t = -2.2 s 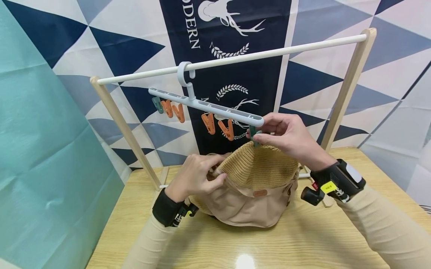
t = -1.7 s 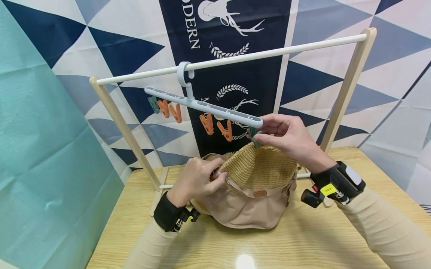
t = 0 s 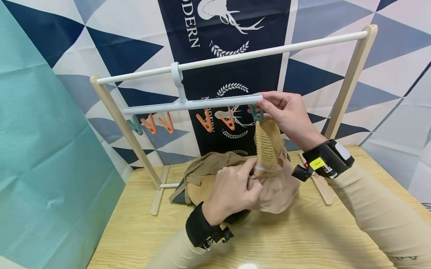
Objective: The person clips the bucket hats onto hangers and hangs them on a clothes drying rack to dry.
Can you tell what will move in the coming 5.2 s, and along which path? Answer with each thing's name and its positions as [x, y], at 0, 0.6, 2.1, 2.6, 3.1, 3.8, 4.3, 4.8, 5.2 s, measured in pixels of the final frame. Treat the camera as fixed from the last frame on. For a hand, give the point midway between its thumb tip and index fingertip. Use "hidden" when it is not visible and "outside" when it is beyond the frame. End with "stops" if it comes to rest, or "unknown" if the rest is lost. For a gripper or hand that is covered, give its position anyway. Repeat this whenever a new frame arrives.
light blue clip hanger with orange and green pegs: [187, 105] [191, 104] [222, 101] [217, 100] [213, 100] stops
straw bucket hat with pinkish-beige brim: [273, 172] [275, 167] [298, 165] [292, 170] [290, 173] [286, 174] stops
left hand: [264, 173] [274, 165] [305, 159] [297, 164] [290, 166] [280, 160] [267, 159] [235, 156] [231, 166]
right hand: [262, 99] [268, 96] [301, 95] [291, 104] [285, 110] [291, 108] [306, 112] [316, 123] [310, 131]

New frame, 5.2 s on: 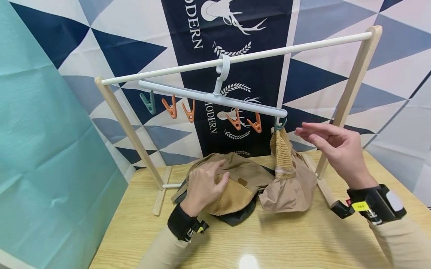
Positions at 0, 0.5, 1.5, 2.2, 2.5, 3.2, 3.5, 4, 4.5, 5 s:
straw bucket hat with pinkish-beige brim: [288, 175] [288, 175] [288, 175] [288, 169] [288, 169] [292, 167] stops
straw bucket hat with khaki brim: [228, 182] [228, 182] [228, 182] [229, 176] [230, 176] [230, 175] [229, 175] [229, 175] [231, 168] [232, 159]
left hand: [233, 167] [240, 182] [252, 187] [254, 189] [256, 192] [250, 189] [247, 189] [246, 187] [238, 179] [224, 168]
right hand: [313, 132] [294, 157] [282, 171] [264, 191] [269, 196] [283, 195] [284, 194] stops

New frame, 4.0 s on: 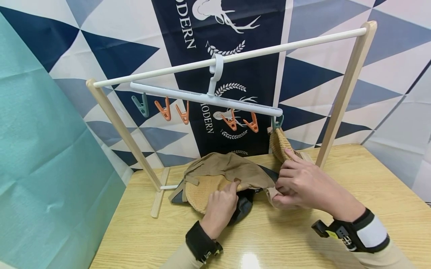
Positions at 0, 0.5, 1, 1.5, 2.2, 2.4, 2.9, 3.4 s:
straw bucket hat with pinkish-beige brim: [288, 166] [288, 166] [288, 166] [288, 166] [288, 166] [288, 165] [286, 167] [285, 174]
straw bucket hat with khaki brim: [222, 178] [221, 172] [221, 163] [223, 162] [212, 171] stops
left hand: [243, 187] [235, 179] [220, 169] [206, 165] [196, 166] [194, 167] [193, 166] [193, 163]
right hand: [281, 194] [282, 194] [283, 193] [284, 194] [281, 195] [280, 195] [277, 191] [274, 170]

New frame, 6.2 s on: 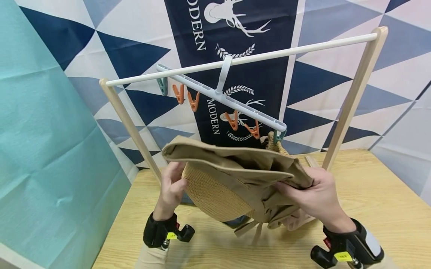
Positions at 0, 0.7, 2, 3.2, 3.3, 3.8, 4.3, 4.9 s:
straw bucket hat with khaki brim: [237, 182] [251, 180] [247, 193] [246, 204] [246, 204] [242, 202] [236, 193] [233, 184]
right hand: [283, 178] [298, 177] [280, 187] [274, 198] [273, 197] [272, 191] [280, 184] [276, 187]

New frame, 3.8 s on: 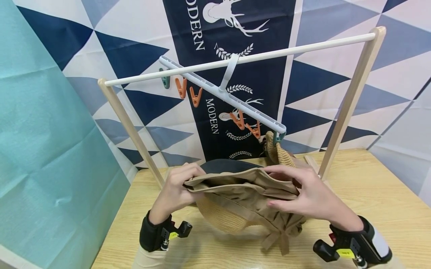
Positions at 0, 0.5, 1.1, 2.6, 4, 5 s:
straw bucket hat with khaki brim: [242, 200] [236, 191] [233, 182] [237, 184] [238, 190] [240, 183]
left hand: [211, 184] [199, 178] [192, 169] [199, 168] [211, 180] [202, 173]
right hand: [272, 188] [280, 181] [275, 184] [280, 180] [277, 188] [274, 184]

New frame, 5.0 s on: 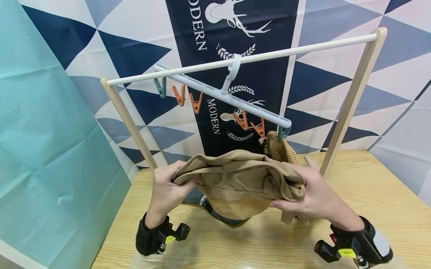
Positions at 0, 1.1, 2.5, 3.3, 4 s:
straw bucket hat with khaki brim: [240, 184] [246, 187] [246, 206] [243, 209] [243, 207]
left hand: [203, 174] [208, 175] [215, 174] [220, 189] [213, 175]
right hand: [275, 186] [285, 183] [285, 205] stops

